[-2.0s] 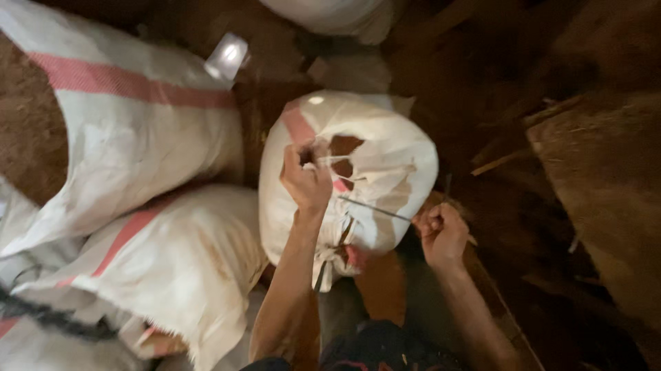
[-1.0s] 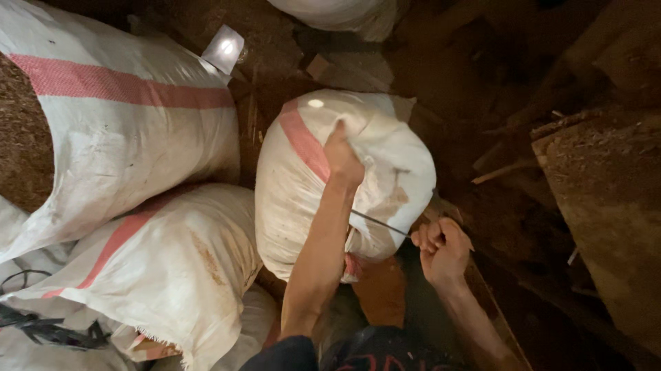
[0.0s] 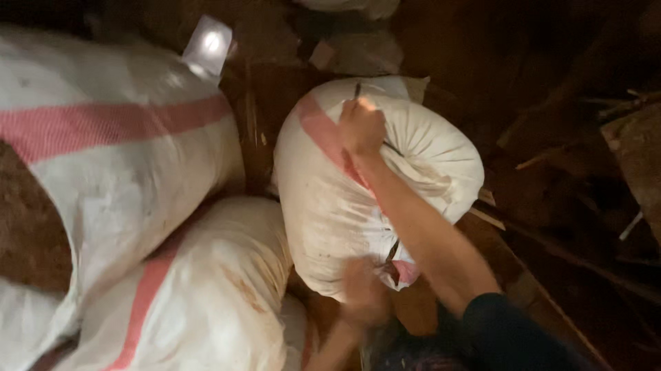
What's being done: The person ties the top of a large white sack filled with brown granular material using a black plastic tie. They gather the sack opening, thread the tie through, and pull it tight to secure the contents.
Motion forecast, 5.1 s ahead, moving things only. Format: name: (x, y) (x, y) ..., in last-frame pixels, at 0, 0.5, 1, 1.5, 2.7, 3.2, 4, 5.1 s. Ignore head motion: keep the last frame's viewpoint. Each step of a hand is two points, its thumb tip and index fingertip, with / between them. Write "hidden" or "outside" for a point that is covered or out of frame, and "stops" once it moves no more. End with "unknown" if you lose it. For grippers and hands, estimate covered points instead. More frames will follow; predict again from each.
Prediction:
white sack with red stripe and gathered top: (374, 185) (376, 185) (380, 191) (395, 192) (384, 199) (377, 195) (395, 201) (393, 198)
black plastic tie: (387, 143) (372, 138) (331, 159) (429, 202) (363, 158) (373, 171) (426, 201) (395, 188)
left hand: (396, 253)/(380, 226) (427, 185)/(438, 159) (417, 103)/(398, 118) (360, 141)/(371, 151) (372, 251)/(366, 218) (393, 112)/(370, 131) (408, 178)/(380, 162) (397, 177)/(397, 146)
right hand: (350, 96)/(352, 108) (344, 127)/(343, 138) (333, 177)/(329, 189) (454, 202)/(452, 223) (343, 146)/(349, 155) (354, 181)/(358, 193) (442, 193)/(429, 196) (400, 190)/(400, 188)

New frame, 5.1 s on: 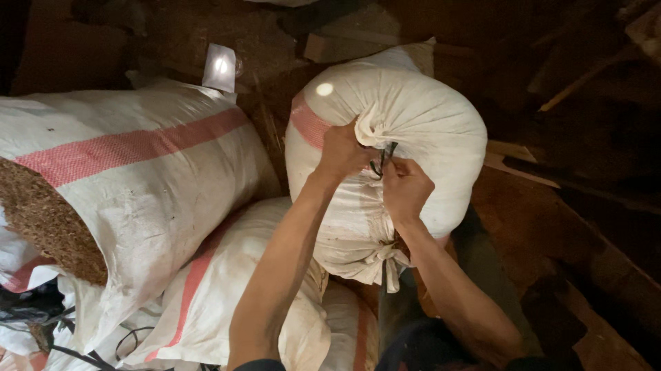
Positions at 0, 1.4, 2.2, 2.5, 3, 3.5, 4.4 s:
white sack with red stripe and gathered top: (382, 170) (374, 163) (375, 160) (375, 159) (365, 146) (367, 147) (375, 170)
black plastic tie: (384, 159) (383, 157) (386, 162) (398, 149) (395, 134) (401, 113) (404, 115)
left hand: (382, 147)/(375, 115) (382, 140)/(377, 127) (385, 148)/(378, 124) (386, 145)/(379, 129) (386, 137)/(374, 109) (382, 117)/(374, 139) (378, 124)/(386, 136)
right hand: (390, 160)/(391, 158) (391, 162)/(391, 159) (398, 152)/(398, 162) (424, 135)/(420, 143) (430, 94)/(412, 111) (404, 78)/(408, 95) (406, 66)/(404, 85)

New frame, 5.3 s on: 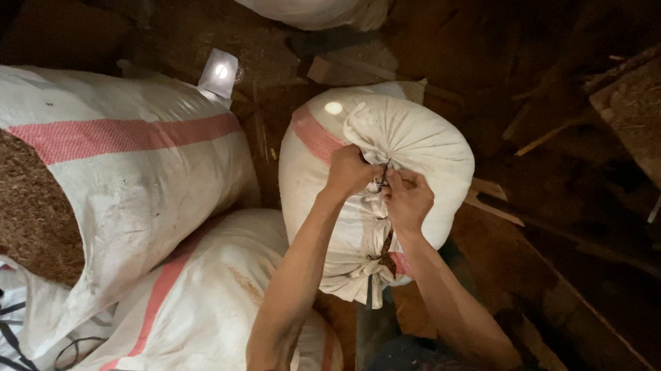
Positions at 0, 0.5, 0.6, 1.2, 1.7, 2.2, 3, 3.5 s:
white sack with red stripe and gathered top: (374, 191) (373, 192) (373, 191) (374, 190) (370, 183) (364, 181) (370, 180) (370, 184)
left hand: (381, 168)/(370, 161) (379, 170)/(365, 166) (383, 169)/(365, 166) (380, 168)/(369, 154) (377, 168)/(369, 157) (375, 175)/(377, 165) (383, 175)/(378, 172) (394, 167)/(388, 167)
right hand: (395, 168)/(396, 172) (384, 178)/(384, 174) (383, 180)/(381, 176) (387, 180)/(381, 178) (382, 179)/(390, 170) (388, 181)/(385, 176) (385, 180)/(396, 174) (390, 177)/(388, 173)

